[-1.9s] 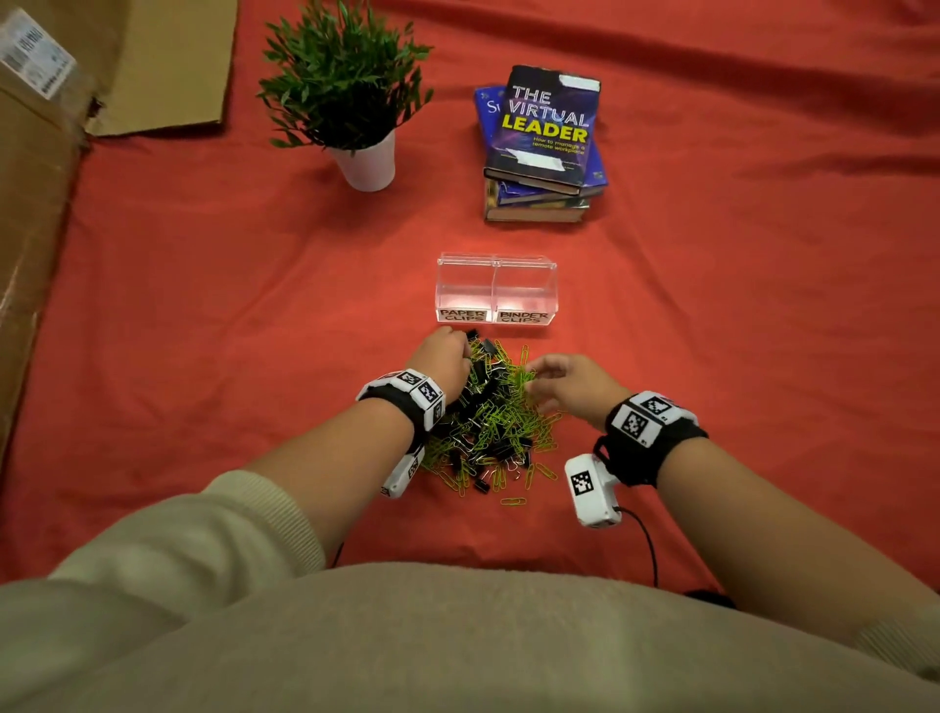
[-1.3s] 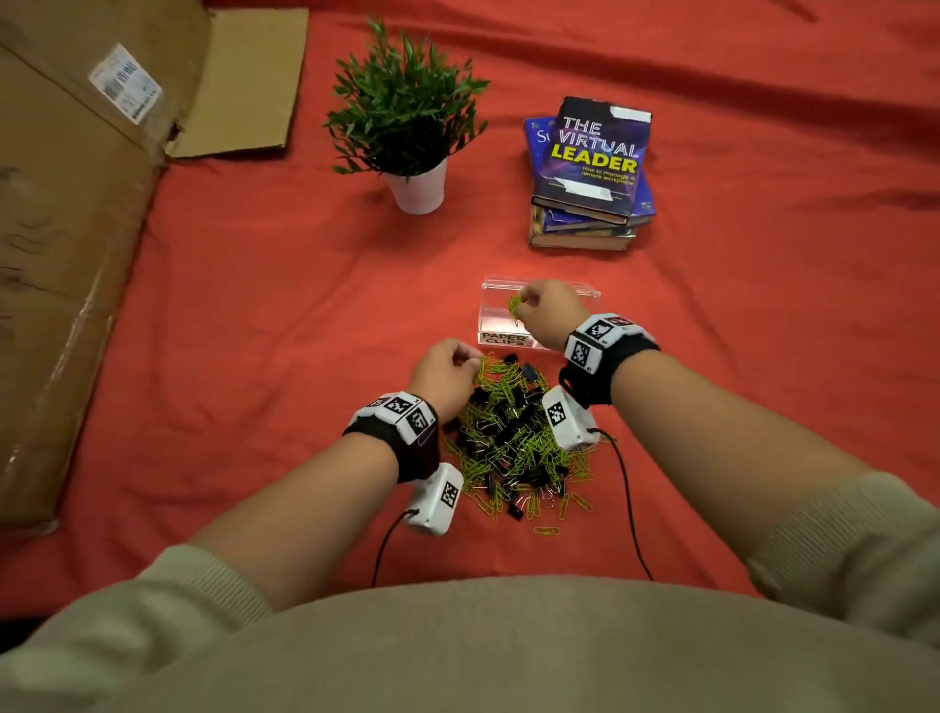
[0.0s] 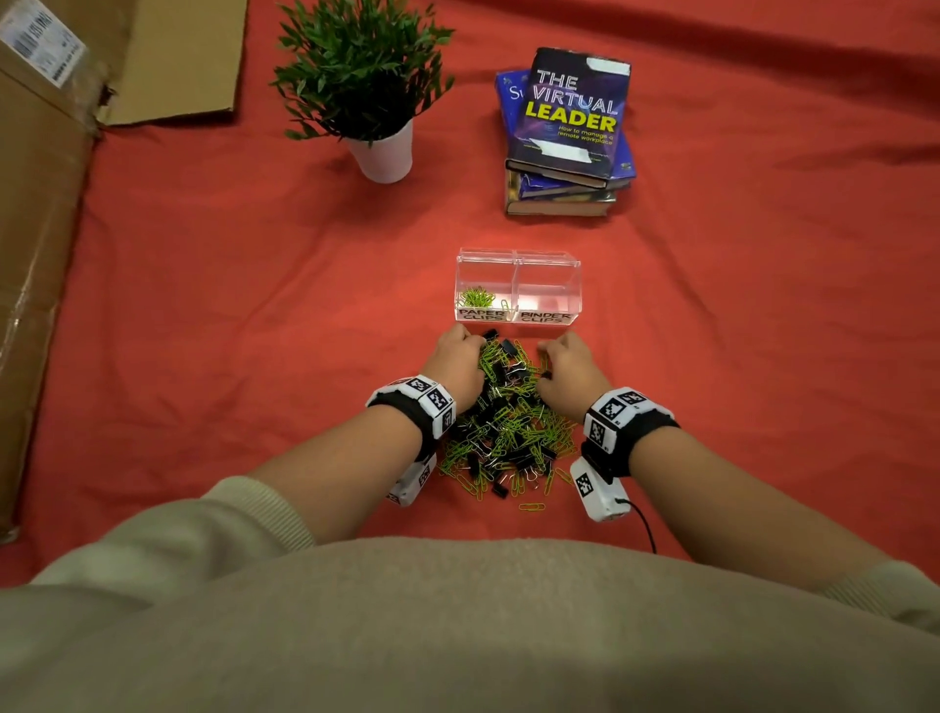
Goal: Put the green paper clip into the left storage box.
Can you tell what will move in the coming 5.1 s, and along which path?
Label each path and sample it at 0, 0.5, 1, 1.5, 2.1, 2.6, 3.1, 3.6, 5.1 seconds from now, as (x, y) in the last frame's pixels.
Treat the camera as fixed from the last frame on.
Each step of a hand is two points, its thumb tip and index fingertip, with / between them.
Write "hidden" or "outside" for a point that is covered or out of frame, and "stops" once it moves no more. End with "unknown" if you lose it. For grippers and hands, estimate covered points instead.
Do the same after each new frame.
left hand: (478, 368)/(484, 334) (487, 365)/(484, 354) (483, 351)/(479, 352) (464, 316)/(461, 316) (469, 321)/(474, 316) (477, 376)/(481, 343) (472, 376)/(470, 364) (477, 374)/(469, 367) (444, 406)/(449, 389)
right hand: (543, 380)/(538, 349) (528, 397)/(534, 393) (532, 359)/(534, 361) (492, 283)/(486, 272) (534, 370)/(529, 363) (524, 367)/(508, 345) (504, 382)/(492, 363) (507, 366)/(517, 369) (506, 383)/(502, 370)

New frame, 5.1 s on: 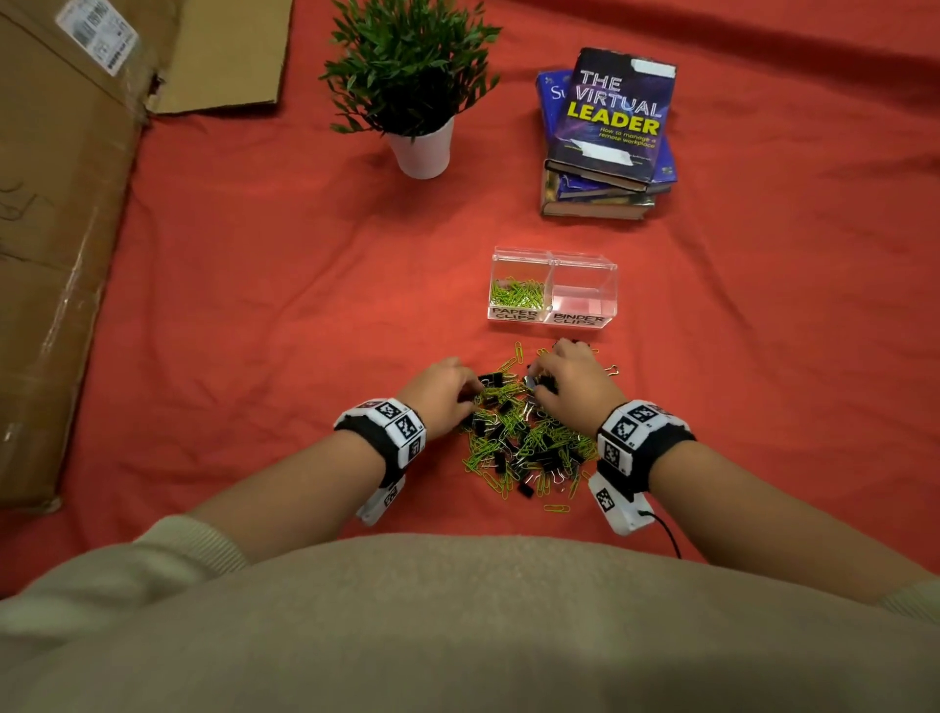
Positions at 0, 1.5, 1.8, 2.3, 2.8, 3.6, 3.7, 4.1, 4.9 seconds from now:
left hand: (474, 405)/(478, 387) (483, 387)/(485, 371) (477, 384)/(485, 373) (475, 379)/(477, 372) (518, 285)/(526, 277) (482, 394)/(494, 374) (477, 390)/(485, 368) (472, 383)/(474, 362) (503, 420)/(496, 401)
right hand: (537, 385)/(533, 371) (541, 349)/(541, 346) (527, 360)/(516, 345) (517, 389)/(522, 380) (549, 345)/(554, 348) (518, 281)/(501, 270) (525, 295)/(506, 289) (558, 370)/(548, 363) (513, 405)/(515, 390)

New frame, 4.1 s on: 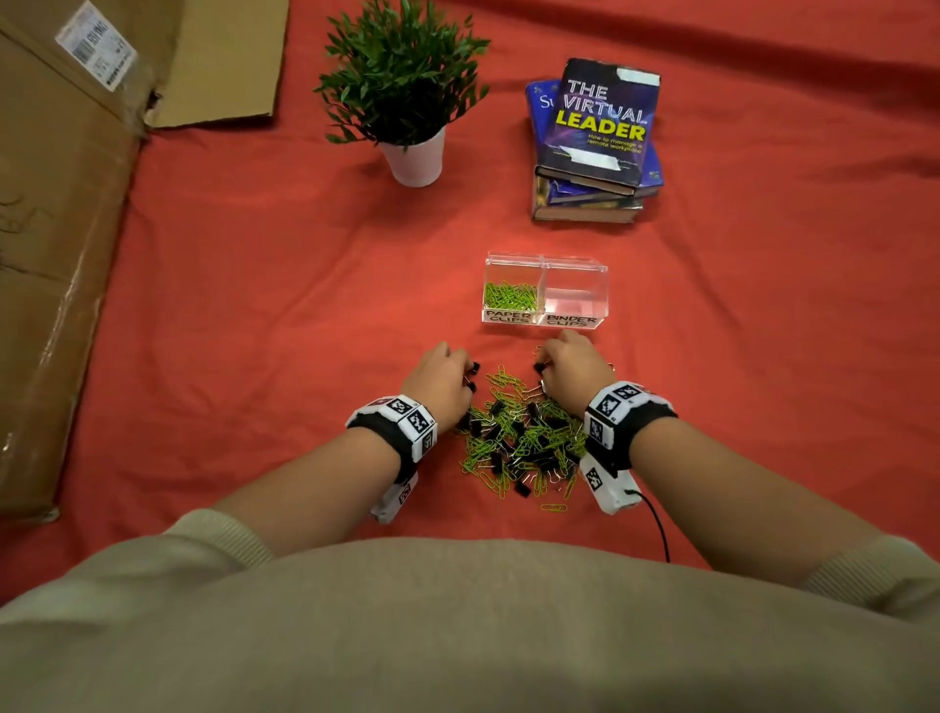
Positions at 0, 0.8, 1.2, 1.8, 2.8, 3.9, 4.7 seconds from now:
left hand: (468, 384)/(469, 363) (498, 420)/(492, 401) (477, 410)/(476, 407) (500, 407)/(507, 378) (477, 396)/(494, 383) (468, 389)/(455, 405) (458, 416)/(460, 411)
right hand: (552, 370)/(542, 363) (508, 406)/(510, 390) (516, 399)/(516, 392) (535, 291)/(536, 297) (542, 405)/(541, 400) (513, 400)/(513, 399) (502, 321)/(500, 318)

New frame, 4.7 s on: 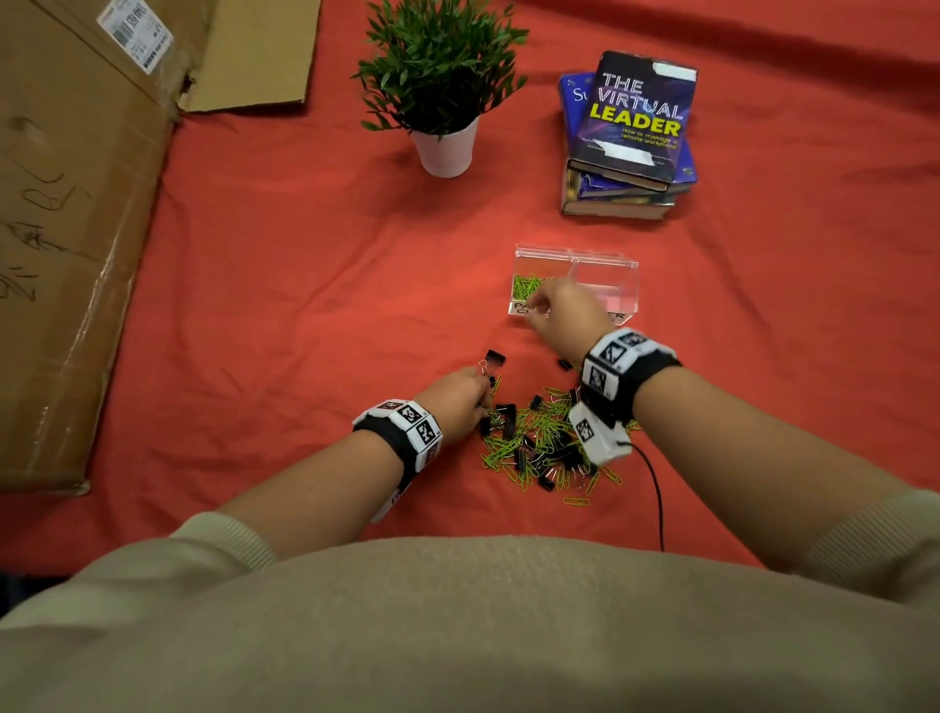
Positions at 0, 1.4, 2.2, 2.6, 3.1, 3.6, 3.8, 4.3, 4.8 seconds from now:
tangled green paper clips: hidden (492, 376) (506, 367) (516, 368) (528, 356) (531, 361) (534, 360) (492, 371) (483, 340)
black binder clip: hidden hidden (514, 395) (475, 387) stops
left hand: (483, 407)/(485, 402) (475, 375)/(495, 369) (489, 367)/(511, 373) (511, 365)/(513, 382) (520, 359)/(523, 367) (529, 359)/(528, 369) (527, 361)/(528, 372) (478, 364)/(485, 377) (475, 337)/(478, 341)
right hand: (532, 313)/(528, 310) (490, 395)/(486, 374) (516, 367)/(520, 358) (532, 351)/(531, 366) (519, 374)/(530, 355) (540, 364)/(537, 355) (553, 357)/(543, 341) (567, 378)/(551, 358) (534, 443)/(520, 433)

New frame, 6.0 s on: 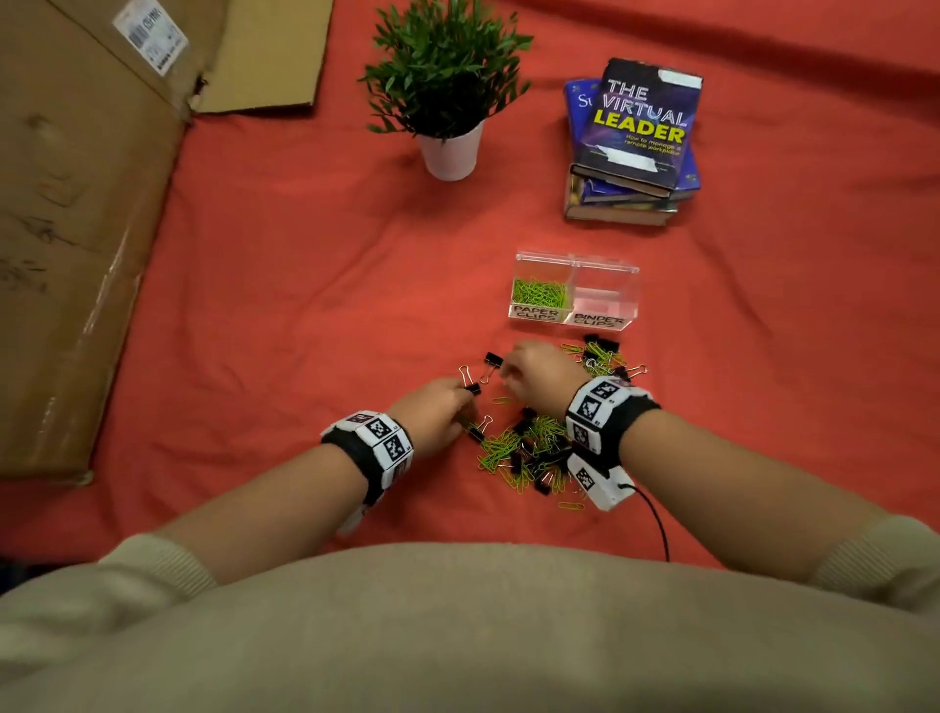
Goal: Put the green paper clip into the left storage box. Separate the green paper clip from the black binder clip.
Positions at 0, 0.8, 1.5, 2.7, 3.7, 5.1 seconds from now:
left hand: (456, 423)/(471, 415) (462, 425)/(468, 411) (460, 393)/(475, 404) (489, 450)/(483, 433) (531, 289)/(522, 300) (506, 403)/(505, 400)
right hand: (508, 373)/(504, 376) (535, 376)/(524, 386) (504, 444)/(500, 428) (546, 282)/(551, 279) (541, 439)/(547, 426) (554, 407)/(550, 394)

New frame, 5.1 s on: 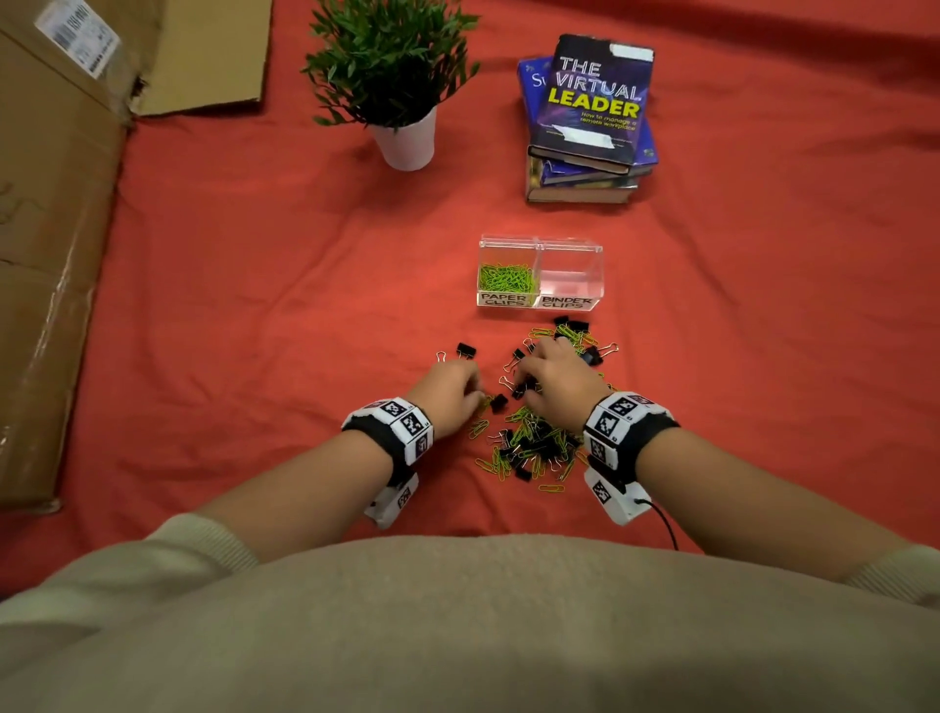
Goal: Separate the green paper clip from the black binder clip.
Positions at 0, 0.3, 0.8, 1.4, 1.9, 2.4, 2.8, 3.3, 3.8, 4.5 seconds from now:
black binder clip: (498, 403) (483, 372) (476, 367) stops
black binder clip: hidden hidden hidden hidden hidden (509, 393) (521, 392) (441, 406) (441, 406) hidden
green paper clip: hidden hidden hidden hidden hidden hidden hidden hidden (579, 414) (503, 260)
left hand: (479, 392)/(479, 389) (468, 368)/(466, 365) (492, 398)/(478, 380) (459, 391)/(474, 394) (483, 429)/(477, 420) (493, 399)/(504, 396) (520, 404)/(516, 417) (537, 444)/(523, 420) (529, 432)/(525, 420) (495, 403)/(494, 398)
right hand: (528, 392)/(523, 380) (509, 417)/(510, 403) (525, 392)/(520, 393) (522, 414)/(533, 397) (529, 417)/(520, 399) (560, 367)/(550, 360) (600, 392)/(597, 400) (589, 440)/(574, 409) (583, 413)/(587, 414) (510, 262)/(508, 265)

